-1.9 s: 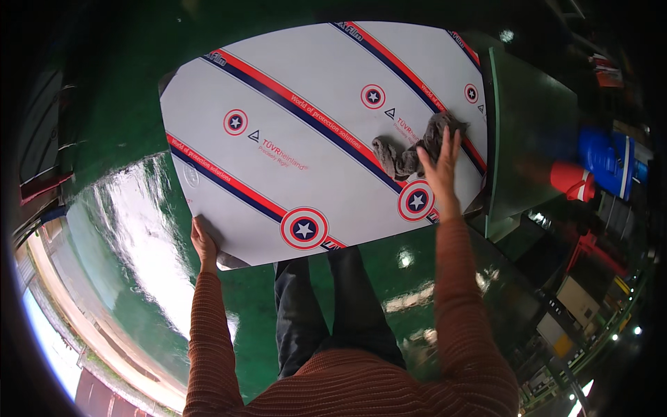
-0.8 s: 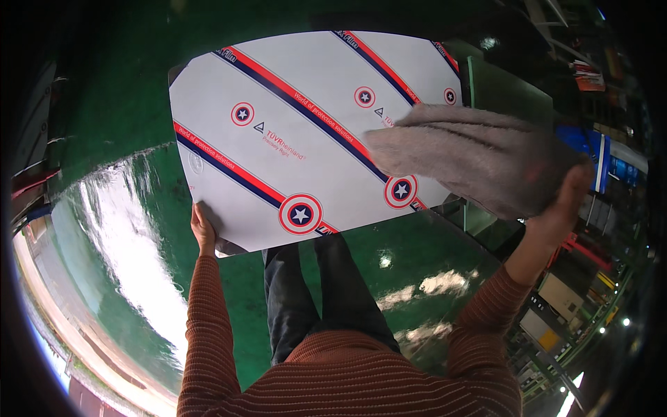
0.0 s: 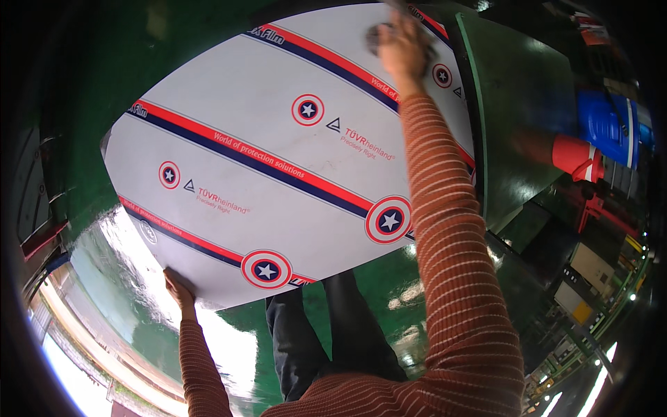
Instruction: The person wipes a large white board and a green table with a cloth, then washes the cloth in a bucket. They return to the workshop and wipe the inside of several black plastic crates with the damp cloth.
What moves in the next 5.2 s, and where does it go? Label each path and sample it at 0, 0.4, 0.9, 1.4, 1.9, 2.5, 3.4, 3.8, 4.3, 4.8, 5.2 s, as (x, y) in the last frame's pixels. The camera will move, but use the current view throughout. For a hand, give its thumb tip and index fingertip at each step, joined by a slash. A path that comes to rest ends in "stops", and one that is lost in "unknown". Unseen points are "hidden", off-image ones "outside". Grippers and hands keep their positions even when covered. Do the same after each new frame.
grey cloth: (400, 44) (451, 197) (207, 271) (437, 200) (267, 274) (383, 223) (382, 224) (385, 222) (203, 290) (233, 58) (393, 153)
left hand: (164, 272)/(165, 266) (164, 273)/(166, 266) (161, 267)/(174, 257) (159, 266)/(175, 267) (169, 264)/(164, 254) (247, 312)/(243, 299) (245, 297)/(251, 298) (194, 329)/(187, 325) (195, 292)/(208, 277) (192, 303)/(207, 289) (187, 294)/(204, 291)
right hand: (382, 27)/(397, 12) (443, 188)/(461, 182) (224, 289)/(206, 282) (415, 205)/(435, 191) (278, 294)/(268, 285) (371, 239)/(379, 220) (373, 237)/(380, 217) (375, 236)/(384, 216) (213, 307)/(201, 301) (218, 49)/(223, 21) (385, 160)/(407, 144)

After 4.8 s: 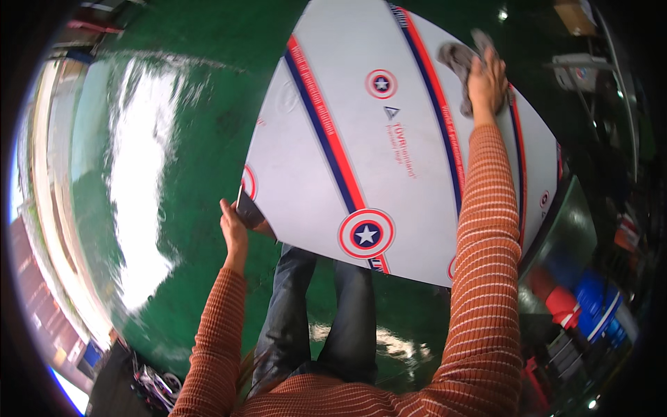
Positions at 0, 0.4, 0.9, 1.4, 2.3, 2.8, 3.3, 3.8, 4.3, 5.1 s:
grey cloth: (472, 71) (494, 222) (514, 318) (568, 214) (541, 248) (520, 266) (554, 235) (547, 275) (534, 339) (569, 259)
red insulated jug with white band: (562, 306) (562, 306) (562, 306) (562, 306) (562, 306) (562, 306) (562, 306) (562, 306) (572, 303) (563, 269)
left hand: (219, 202)/(240, 201) (222, 190)/(233, 200) (232, 192)/(231, 174) (511, 253)/(523, 237) (516, 268)/(520, 252) (528, 261)/(532, 254) (557, 265)/(561, 261) (554, 313)/(562, 302) (575, 297)/(577, 291) (575, 282)/(575, 267)
right hand: (475, 56)/(490, 46) (489, 223)/(503, 223) (527, 335)/(528, 318) (562, 215)/(569, 206) (536, 258)/(542, 248) (509, 280)/(517, 269) (553, 237)/(560, 228) (531, 295)/(541, 287) (536, 349)/(534, 340) (564, 253)/(570, 246)

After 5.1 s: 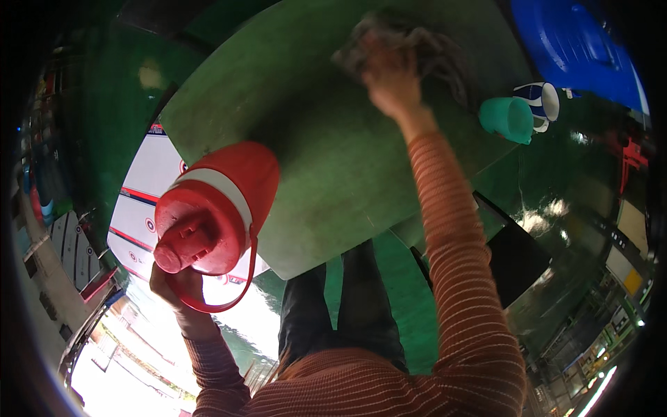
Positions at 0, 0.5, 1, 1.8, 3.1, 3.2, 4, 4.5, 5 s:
grey cloth: (401, 54) (435, 147) (376, 176) (353, 12) (431, 51) (442, 43) (528, 166) (391, 137) (515, 80)
red insulated jug with white band: (217, 208) (196, 225) (247, 217) (300, 185) stops
teal plastic cup: (507, 119) (507, 119) (507, 119) (507, 119) (514, 121) (529, 104) (203, 28) (199, 65) (190, 76)
blue and white striped mug: (537, 102) (537, 102) (537, 102) (537, 102) (543, 98) (553, 74) outside outside outside
left hand: (177, 250)/(170, 231) (136, 260)/(147, 233) (185, 240)/(203, 210) (235, 225)/(245, 188) (525, 102)/(528, 100) (537, 81)/(537, 79) outside (182, 19)/(188, 5) (160, 26)/(167, 6)
right hand: (367, 70)/(364, 48) (429, 162)/(438, 146) (369, 200)/(372, 179) (322, 60)/(314, 37) (383, 114)/(386, 90) (395, 77)/(401, 55) (546, 164)/(549, 151) (349, 149)/(347, 116) (505, 75)/(514, 66)

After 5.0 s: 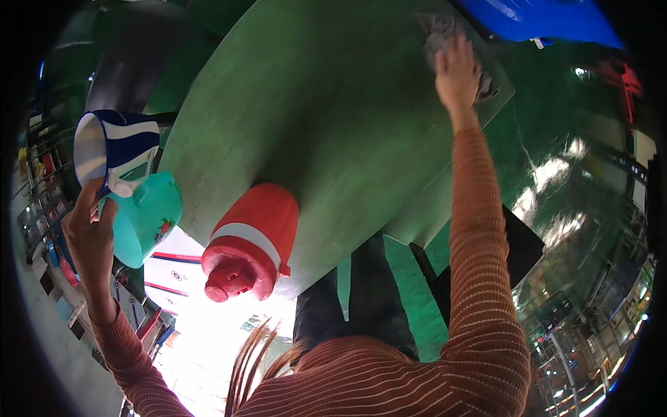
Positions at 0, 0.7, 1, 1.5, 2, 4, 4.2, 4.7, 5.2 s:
grey cloth: (454, 54) (465, 91) (389, 182) (353, 137) outside (379, 170) (337, 230) (381, 352) (545, 294)
teal plastic cup: (144, 218) (153, 210) (148, 212) (155, 219) (172, 211) (364, 2) stops
blue and white striped mug: (115, 149) (124, 141) (118, 153) (121, 166) (134, 149) hidden hidden outside outside
left hand: (107, 198)/(102, 179) (114, 189)/(105, 171) (111, 196)/(105, 179) (119, 208)/(112, 192) (135, 199)/(134, 180) (89, 308)/(72, 276) (154, 364)/(130, 338) (358, 410)/(349, 402) (561, 335)/(568, 320)
right hand: (440, 53)/(450, 36) (460, 105)/(473, 83) (406, 189)/(396, 168) (321, 161)/(310, 135) outside (365, 188)/(373, 165) (324, 248)/(321, 235) (387, 351)/(379, 349) (552, 292)/(547, 286)

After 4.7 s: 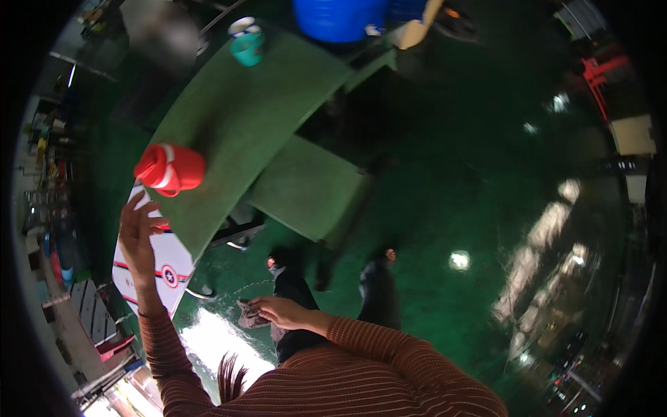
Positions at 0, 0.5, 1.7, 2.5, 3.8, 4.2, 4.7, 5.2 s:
grey cloth: (253, 313) (430, 221) (386, 23) (272, 8) (283, 29) (294, 30) (295, 32) (283, 34)
left hand: (147, 212)/(146, 193) (308, 134)/(312, 119) (354, 24)/(363, 27) (286, 17)/(283, 13) (291, 29)/(290, 27) (304, 37)/(301, 38) (303, 40)/(304, 43) (289, 37)/(289, 38)
right hand: (260, 314)/(252, 310) (445, 220)/(432, 213) outside outside outside outside outside outside

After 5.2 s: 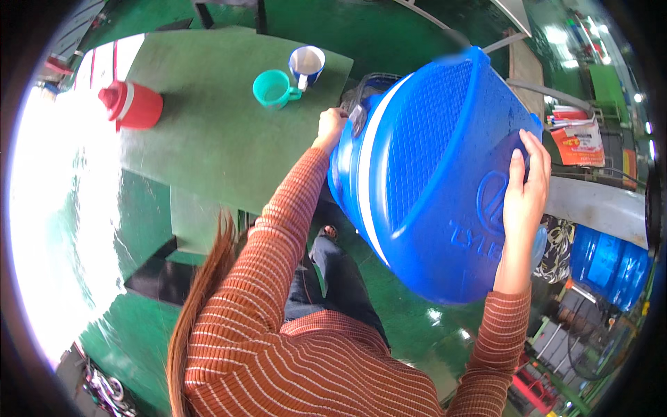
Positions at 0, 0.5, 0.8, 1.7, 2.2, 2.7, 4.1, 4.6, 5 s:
grey cloth: (347, 106) (326, 178) (322, 188) (337, 204) (366, 222) (263, 303) hidden (52, 271) (56, 254)
left hand: (343, 118)/(344, 116) (325, 195)/(322, 185) (330, 191)/(329, 192) (348, 223)/(346, 214) (372, 236)/(372, 230) (263, 316)/(266, 311) (130, 323)/(134, 324) (56, 279)/(57, 279) (54, 263)/(56, 263)
right hand: (521, 152)/(526, 134) (526, 147)/(528, 129) (531, 144)/(532, 124) (539, 141)/(539, 120) (533, 131)/(534, 112) (538, 133)/(546, 111) (70, 241)/(72, 240) (66, 177)/(69, 177) (28, 191)/(29, 188)

